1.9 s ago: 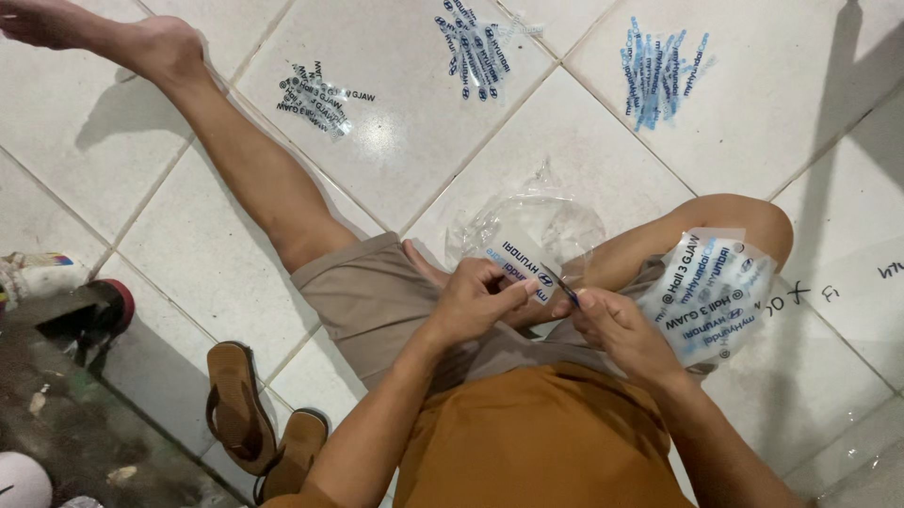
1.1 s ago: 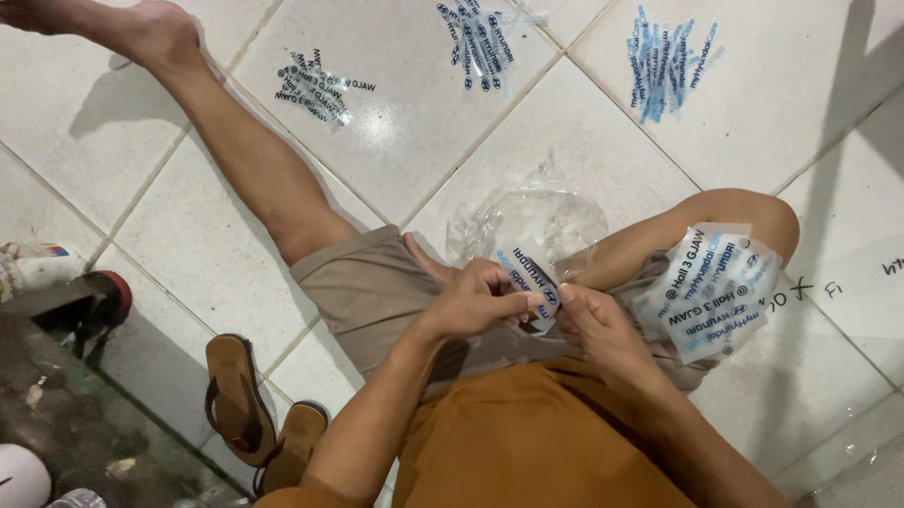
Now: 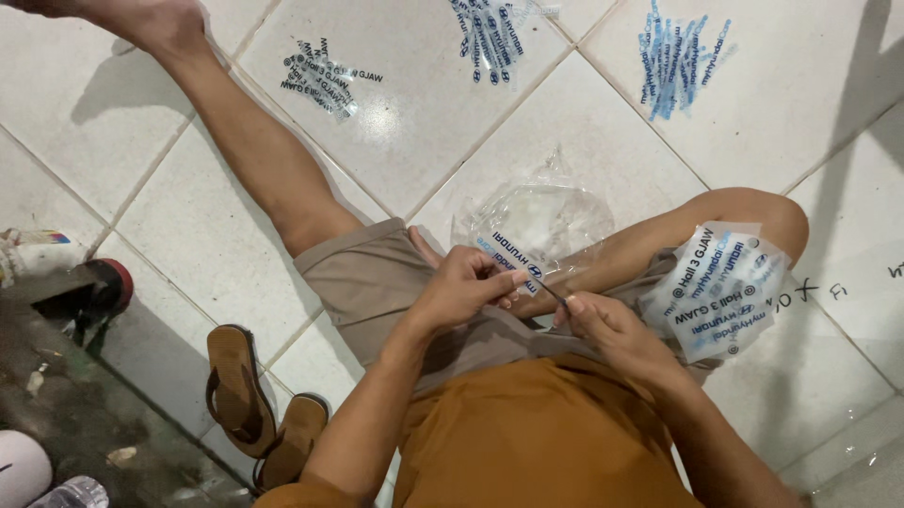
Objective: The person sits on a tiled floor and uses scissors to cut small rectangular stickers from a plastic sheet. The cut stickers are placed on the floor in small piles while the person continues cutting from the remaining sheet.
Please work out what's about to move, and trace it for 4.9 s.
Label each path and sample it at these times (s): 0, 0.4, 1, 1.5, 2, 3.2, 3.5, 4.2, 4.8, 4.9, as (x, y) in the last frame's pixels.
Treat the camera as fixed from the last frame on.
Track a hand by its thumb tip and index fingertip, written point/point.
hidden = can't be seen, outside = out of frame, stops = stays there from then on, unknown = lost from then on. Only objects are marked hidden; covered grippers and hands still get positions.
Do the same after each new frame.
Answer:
blue-handled snip scissors: (555, 296) (560, 295) (556, 294) (544, 284) (539, 259) outside (842, 168) (787, 327) (815, 263) (799, 228)
two-line Hyundai sticker piece: (510, 260) (514, 260) (514, 264) (526, 280) (531, 264) (647, 76) (654, 57) hidden hidden hidden
clear Hyundai sticker sheet: (722, 319) (722, 319) (722, 319) (722, 319) (722, 319) (722, 319) (722, 319) (722, 319) (728, 321) (706, 289)
left hand: (521, 276)/(513, 285) (525, 279)/(524, 281) (529, 287)/(527, 287) (542, 303)/(533, 311) (550, 289)/(545, 296) (652, 87)/(637, 96) (672, 73)/(625, 80) (673, 318)/(661, 291) (739, 333)/(739, 326) (726, 311)/(713, 331)
right hand: (571, 286)/(570, 328) (573, 284)/(571, 322) (568, 285)/(575, 327) (556, 279)/(564, 320) (546, 244)/(533, 284) outside (867, 161)/(802, 182) (750, 324)/(753, 324) (770, 294)/(768, 297) (747, 247)/(742, 254)

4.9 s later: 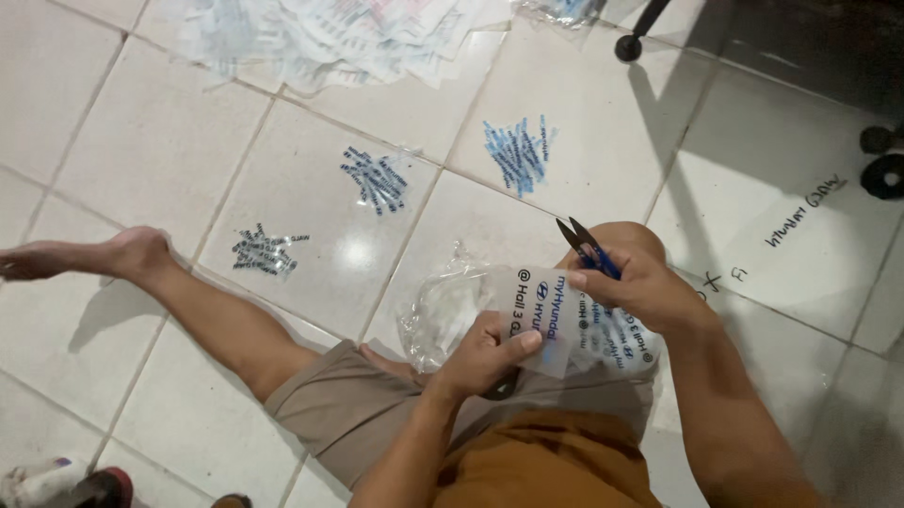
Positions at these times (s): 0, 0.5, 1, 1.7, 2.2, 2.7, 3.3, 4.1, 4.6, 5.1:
blue-handled snip scissors: (590, 250) (515, 259) (511, 347) (487, 332) (483, 324) (479, 310) (480, 313) (472, 328) (482, 332) (476, 306)
clear Hyundai sticker sheet: (544, 317) (487, 322) (436, 288) (428, 300) (427, 307) (425, 312) (440, 328) (429, 347) (436, 352) (418, 330)
left hand: (555, 329)/(557, 348) (496, 348)/(498, 361) (461, 303)/(463, 297) (455, 314)/(455, 307) (459, 312)/(448, 313) (462, 307)/(454, 323) (447, 333)/(448, 337) (432, 354)/(433, 352) (432, 356)/(431, 356) (442, 344)/(446, 351)
right hand: (565, 276)/(566, 281) (498, 279)/(493, 272) (517, 334)/(484, 344) (498, 329)/(479, 353) (495, 323)/(479, 348) (494, 321)/(481, 353) (494, 321)/(470, 346) (486, 324)/(477, 360) (488, 323)/(476, 346) (461, 321)/(464, 328)

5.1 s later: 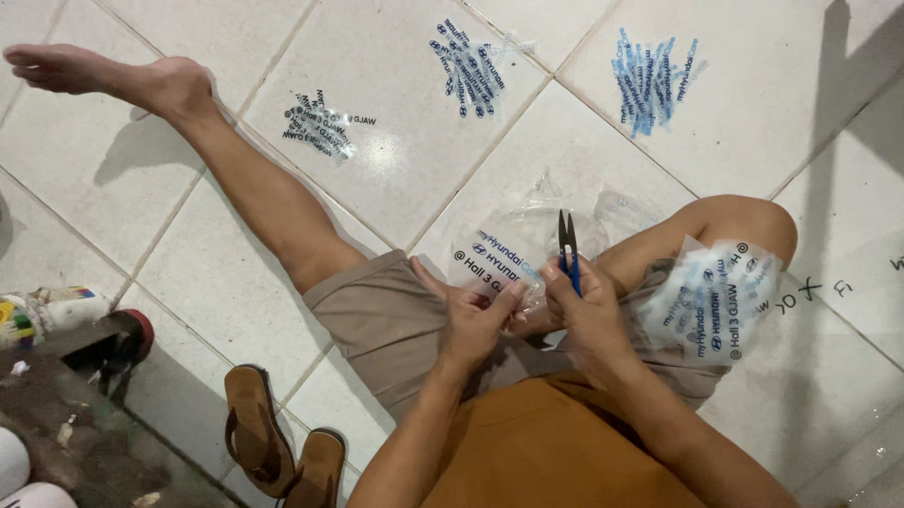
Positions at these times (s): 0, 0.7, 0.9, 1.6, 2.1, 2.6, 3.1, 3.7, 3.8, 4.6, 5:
blue-handled snip scissors: (568, 254) (555, 290) (554, 290) (556, 294) (555, 299) (553, 302) (548, 287) (556, 270) (554, 269) (556, 294) (554, 295)
clear Hyundai sticker sheet: (497, 264) (497, 260) (500, 260) (506, 261) (512, 265) (516, 275) (522, 291) (532, 330) (529, 323) (487, 276) (493, 282)
left hand: (522, 287)/(521, 294) (525, 275)/(526, 296) (525, 276)/(528, 297) (530, 287)/(529, 297) (528, 292)/(525, 306) (533, 306)/(528, 315) (538, 320)/(532, 326) (529, 363)/(528, 364) (525, 355)/(521, 357) (532, 279)/(533, 291) (533, 299)/(526, 304)
right hand: (545, 266)/(547, 274) (571, 292)/(539, 310) (572, 290)/(540, 310) (574, 298)/(549, 324) (573, 296)/(552, 327) (568, 299)/(546, 332) (560, 288)/(552, 318) (542, 283)/(535, 289) (533, 280)/(540, 292) (574, 293)/(551, 322) (570, 294)/(553, 324)

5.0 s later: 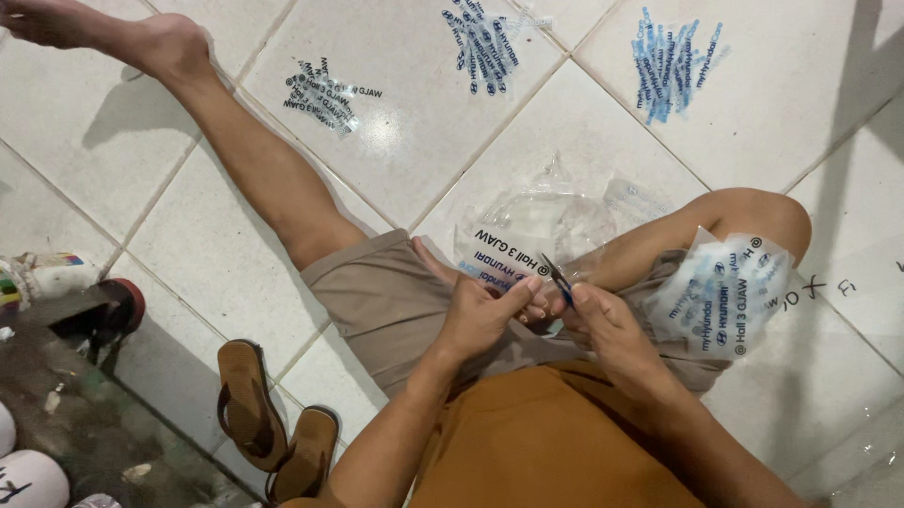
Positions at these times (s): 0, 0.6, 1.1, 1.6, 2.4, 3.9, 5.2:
blue-handled snip scissors: (561, 282) (556, 293) (547, 284) (553, 253) (513, 292) (424, 244) (320, 135)
clear Hyundai sticker sheet: (499, 267) (501, 269) (514, 282) (525, 291) (450, 244) (387, 249) (301, 150)
left hand: (540, 285)/(532, 291) (537, 298)/(532, 305) (542, 317)/(541, 316) (547, 325)/(544, 329) (472, 278)/(467, 290) (407, 286)/(406, 292) (328, 176)/(332, 185)
right hand: (577, 282)/(558, 312) (572, 293)/(559, 326) (558, 291)/(543, 318) (538, 262)/(530, 285) (531, 293)/(511, 319) (436, 241)/(431, 275) (313, 151)/(326, 159)

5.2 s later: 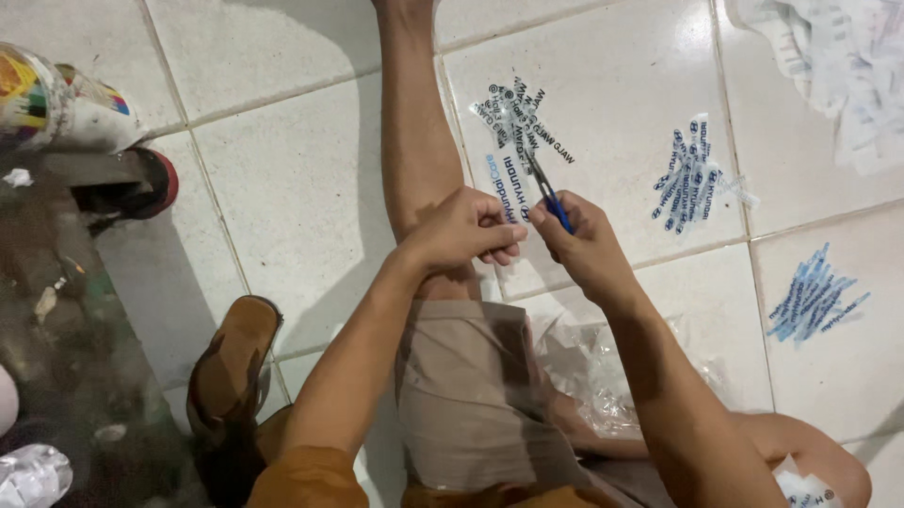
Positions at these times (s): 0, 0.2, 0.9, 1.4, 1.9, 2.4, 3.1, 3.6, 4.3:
blue-handled snip scissors: (549, 198) (599, 242) (644, 399) (638, 389) (645, 386) (653, 388) (700, 356) (748, 315) (732, 249)
clear Hyundai sticker sheet: (508, 190) (554, 230) (662, 345) (652, 348) (660, 375) (672, 389) (706, 373) (742, 327) (714, 212)
left hand: (522, 236)/(513, 241) (554, 284)/(552, 282) (657, 402)/(647, 407) (647, 406)/(642, 410) (666, 439)/(656, 435) (664, 385)/(652, 392) (705, 368)/(690, 376) (742, 326)/(728, 334) (711, 237)/(708, 244)
right hand: (531, 208)/(534, 220) (577, 253)/(578, 260) (666, 418)/(625, 429) (662, 411)/(614, 420) (670, 407)/(624, 423) (682, 410)/(632, 425) (724, 374)/(681, 399) (763, 329)/(722, 354) (716, 256)/(713, 265)

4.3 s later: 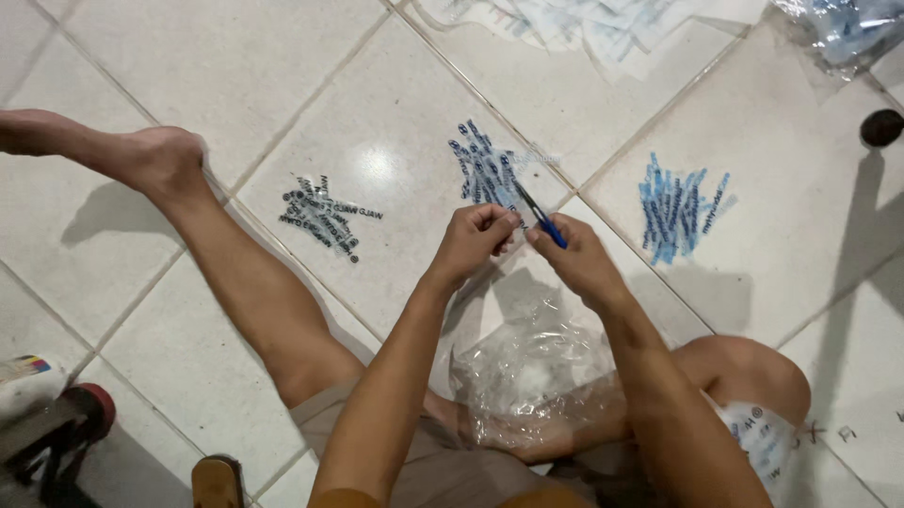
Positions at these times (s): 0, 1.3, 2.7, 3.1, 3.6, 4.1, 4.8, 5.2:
blue-handled snip scissors: (542, 219) outside (578, 465) (574, 445) (567, 453) (554, 445) (564, 432) (575, 481)
clear Hyundai sticker sheet: hidden (599, 507) (525, 446) (522, 444) (514, 461) (505, 464) (509, 447) (499, 500)
left hand: (515, 221)/(518, 227) (565, 453)/(575, 476) (543, 456)/(548, 451) (548, 456)/(541, 456) (557, 468)/(550, 483) (560, 478)/(549, 493) (511, 471)/(512, 446) (517, 461)/(509, 490)
right hand: (531, 233)/(537, 241) outside (601, 487)/(555, 483) (598, 463)/(555, 471) (593, 468)/(549, 477) (578, 456)/(542, 470) (537, 448)/(541, 442) (595, 470)/(549, 482)

